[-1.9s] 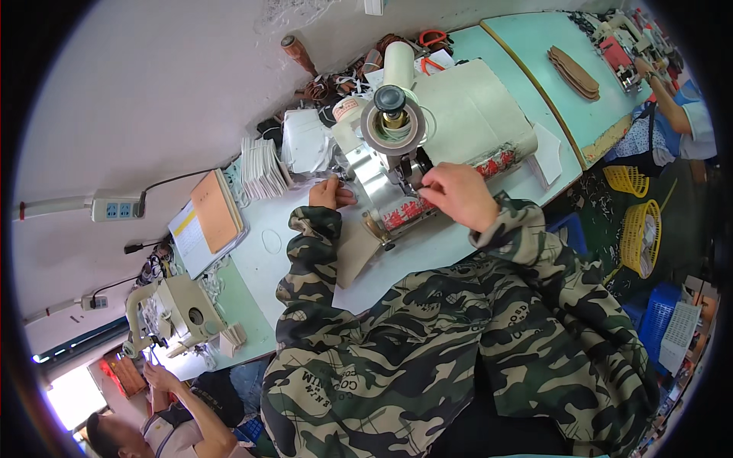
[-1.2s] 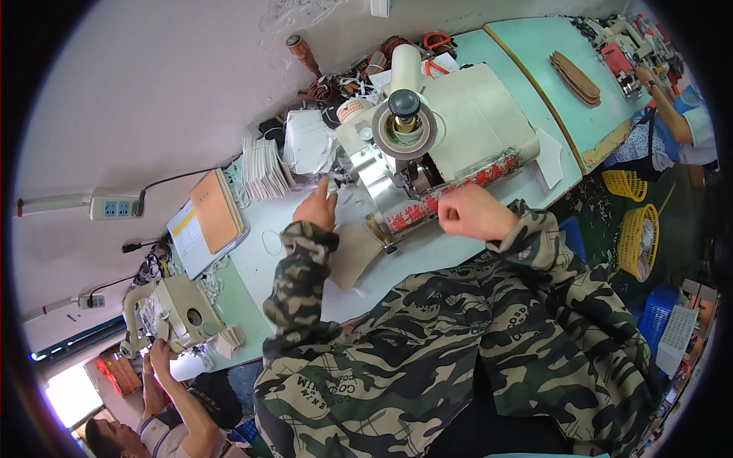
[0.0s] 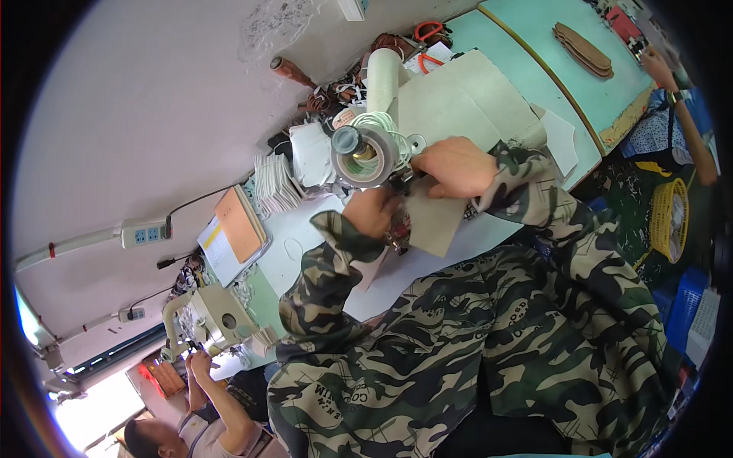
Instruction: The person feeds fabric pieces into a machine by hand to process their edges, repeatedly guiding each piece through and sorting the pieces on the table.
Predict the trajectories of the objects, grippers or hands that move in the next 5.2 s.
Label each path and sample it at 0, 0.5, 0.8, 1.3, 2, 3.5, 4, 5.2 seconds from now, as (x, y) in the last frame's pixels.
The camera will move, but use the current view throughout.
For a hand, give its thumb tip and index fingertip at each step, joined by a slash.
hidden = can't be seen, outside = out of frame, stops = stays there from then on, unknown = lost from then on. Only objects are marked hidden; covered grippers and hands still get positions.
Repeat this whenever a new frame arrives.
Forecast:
beige and white fabric piece: (434, 220) (399, 237) (422, 214) (450, 200) (492, 101) (492, 101) hidden hidden
beige and white fabric piece: hidden (371, 261) (371, 261) (371, 261) (373, 261) (464, 159) (490, 113) (490, 113)
beige and white fabric piece: hidden hidden hidden hidden hidden (370, 255) (370, 255) (435, 226)
left hand: (397, 202)/(393, 198) (378, 211)/(379, 218) (398, 191)/(395, 185) (361, 252)/(351, 237) (359, 255)/(363, 251) (361, 200)/(354, 200) (358, 250)/(348, 236) (402, 227)/(404, 230)
right hand: (435, 186)/(428, 168) (436, 223)/(439, 215) (443, 186)/(436, 169) (468, 175)/(466, 160) (486, 179)/(488, 166) (484, 134)/(476, 124) (460, 219)/(456, 200) (441, 212)/(442, 204)

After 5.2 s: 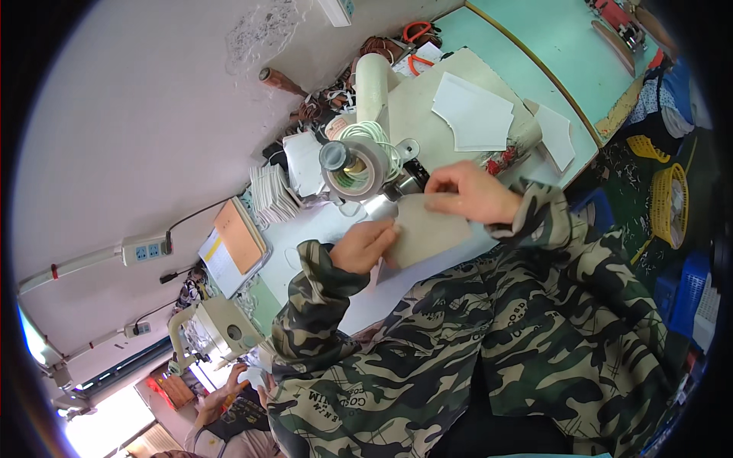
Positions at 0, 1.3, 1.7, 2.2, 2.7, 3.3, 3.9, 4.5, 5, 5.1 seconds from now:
beige and white fabric piece: (427, 230) (468, 114) (468, 114) (468, 114) (468, 114) hidden hidden hidden hidden hidden
beige and white fabric piece: hidden (368, 265) (382, 256) (427, 223) (392, 238) (468, 116) stops
beige and white fabric piece: hidden hidden hidden hidden (362, 269) (362, 269) (355, 285) (431, 220) (404, 227) (428, 210)
left hand: (394, 233)/(398, 236) (359, 257)/(347, 247) (374, 228)/(372, 233) (375, 212)/(375, 222) (374, 207)/(374, 208) (360, 255)/(350, 248) (349, 247)/(355, 249) (381, 212)/(379, 214) (385, 206)/(383, 200) (388, 209)/(381, 196)
right hand: (432, 215)/(433, 207) (439, 229)/(436, 211) (435, 220)/(432, 205) (429, 207)/(423, 190) (430, 213)/(423, 197) (448, 204)/(442, 187) (419, 205)/(419, 192) (435, 206)/(430, 196) (430, 204)/(423, 184) (432, 186)/(423, 168)

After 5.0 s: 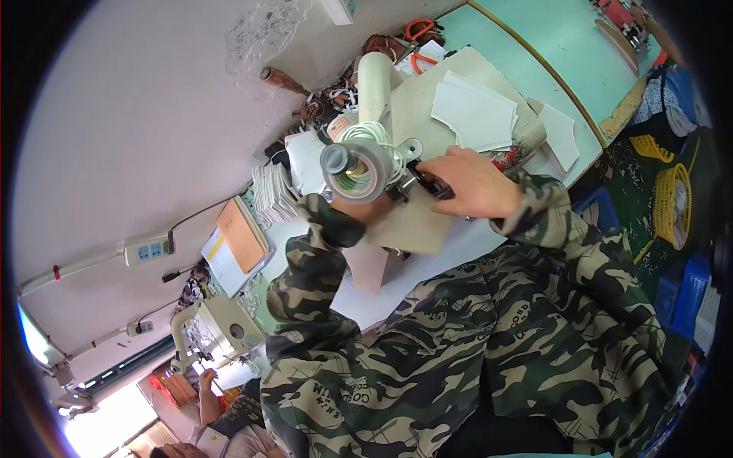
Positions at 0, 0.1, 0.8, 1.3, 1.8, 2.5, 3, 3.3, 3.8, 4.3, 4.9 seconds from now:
beige and white fabric piece: (410, 226) (434, 208) (475, 112) (475, 112) (475, 112) hidden hidden hidden hidden hidden hidden
beige and white fabric piece: (366, 269) (366, 269) (372, 272) (434, 224) (395, 242) (477, 119) (477, 119) (477, 119) (477, 119) (477, 119) hidden
beige and white fabric piece: hidden hidden hidden hidden (368, 271) (368, 271) (375, 258) (393, 248) (417, 249) (408, 229) (470, 109)
left hand: (390, 204)/(389, 197) (394, 207)/(387, 193) (364, 260)/(365, 260) (392, 206)/(384, 217) (376, 215)/(377, 220) (356, 264)/(347, 250) (363, 247)/(369, 246) (383, 216)/(378, 223) (395, 237)/(395, 250) (385, 209)/(385, 201) (356, 251)/(346, 242)
right hand: (436, 202)/(429, 182) (439, 184)/(429, 165) (451, 223)/(447, 207) (428, 195)/(415, 172) (439, 222)/(442, 215) (476, 298)/(450, 290) (590, 360)/(546, 362) (446, 198)/(433, 183) (435, 222)/(440, 220) (438, 206)/(433, 188) (483, 158)/(475, 111)

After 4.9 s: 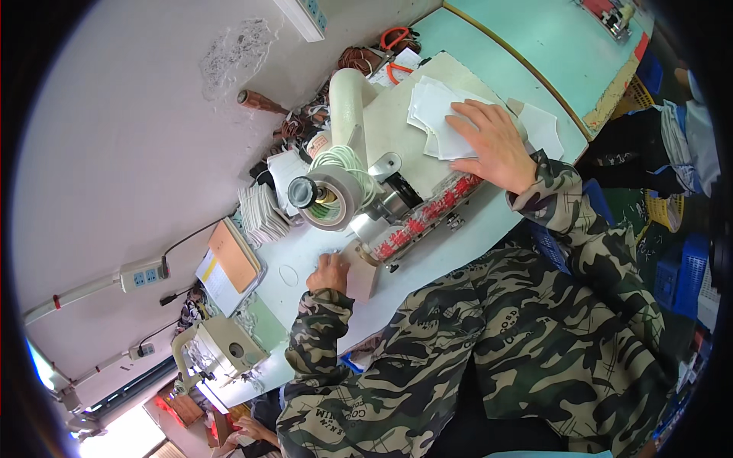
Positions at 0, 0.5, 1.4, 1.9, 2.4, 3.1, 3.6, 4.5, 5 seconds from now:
beige and white fabric piece: (361, 275) (384, 262) (397, 239) (458, 118) (458, 118) (458, 118) (458, 118) hidden hidden
beige and white fabric piece: hidden hidden (358, 276) (358, 276) (381, 260) (384, 258) (409, 153) (461, 123) (461, 123)
beige and white fabric piece: hidden hidden hidden hidden hidden (349, 282) (349, 282) (376, 264) (408, 254)
left hand: (346, 267)/(335, 259) (360, 241)/(363, 248) (373, 222)/(370, 212) (346, 263)/(337, 254) (361, 238)/(361, 245) (357, 235)/(362, 243) (341, 223)/(345, 226) (368, 234)/(368, 238) (382, 256)/(387, 263)
right hand: (463, 166)/(452, 121) (429, 218)/(422, 199) (422, 215)/(417, 200) (448, 197)/(444, 179) (425, 218)/(422, 203) (423, 242)/(424, 235) (428, 164)/(419, 145) (423, 222)/(420, 207) (412, 224)/(415, 219)

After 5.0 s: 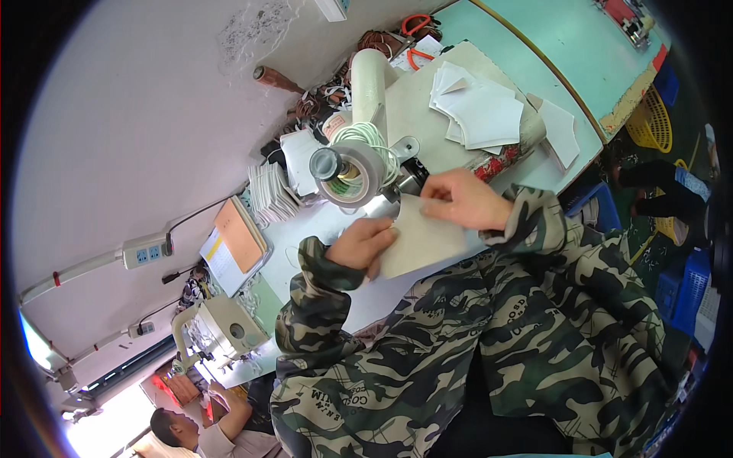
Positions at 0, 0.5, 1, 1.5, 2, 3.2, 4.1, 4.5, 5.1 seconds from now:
beige and white fabric piece: (420, 239) (412, 222) (477, 105) (477, 105) (477, 105) (477, 105) hidden hidden hidden
beige and white fabric piece: hidden (365, 257) (365, 257) (365, 257) (389, 251) (387, 242) (472, 104) stops
beige and white fabric piece: hidden hidden hidden hidden hidden (358, 271) (355, 255) (365, 245) (360, 249)
left hand: (392, 240)/(397, 247) (387, 201)/(386, 208) (359, 249)/(348, 234) (353, 245)/(344, 233) (375, 222)/(374, 226) (368, 210)/(373, 217) (342, 246)/(334, 235) (352, 241)/(346, 234) (354, 248)/(349, 233)
right hand: (426, 209)/(429, 205) (431, 192)/(423, 171) (462, 188)/(459, 171) (450, 217)/(445, 202) (435, 207)/(432, 190) (438, 220)/(437, 210) (439, 215)/(439, 200) (449, 218)/(444, 200) (448, 218)/(443, 205)

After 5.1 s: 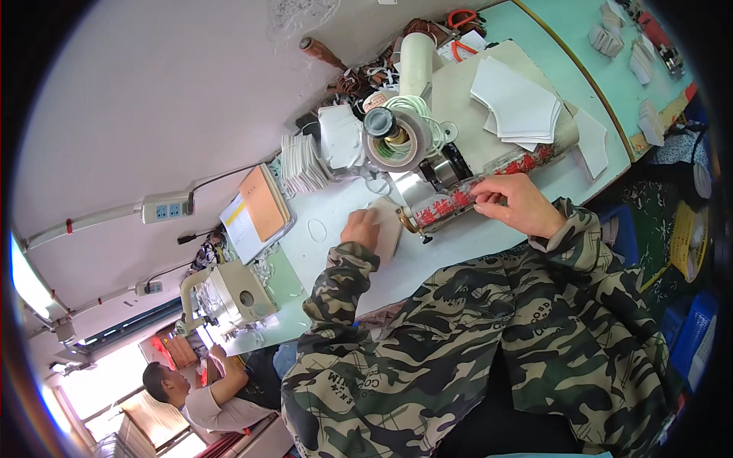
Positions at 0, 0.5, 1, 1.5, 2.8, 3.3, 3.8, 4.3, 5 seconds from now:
beige and white fabric piece: (386, 229) (390, 232) (425, 231) (466, 208) (530, 94) stops
beige and white fabric piece: hidden hidden hidden hidden (396, 237) (396, 237) (419, 232) (444, 233) (460, 196)
left hand: (378, 228)/(375, 213) (378, 228)/(372, 215) (411, 199)/(407, 205) (427, 211)/(431, 216) (382, 226)/(375, 214) (370, 229)/(366, 221) (410, 199)/(407, 203) (419, 218)/(416, 229) (422, 183)/(420, 179)
right hand: (480, 208)/(477, 195) (479, 218)/(477, 202) (463, 209)/(468, 200) (471, 197)/(473, 190) (518, 143)/(516, 129) (450, 188)/(449, 168) (471, 190)/(469, 176) (461, 198)/(460, 198) (470, 176)/(465, 159)

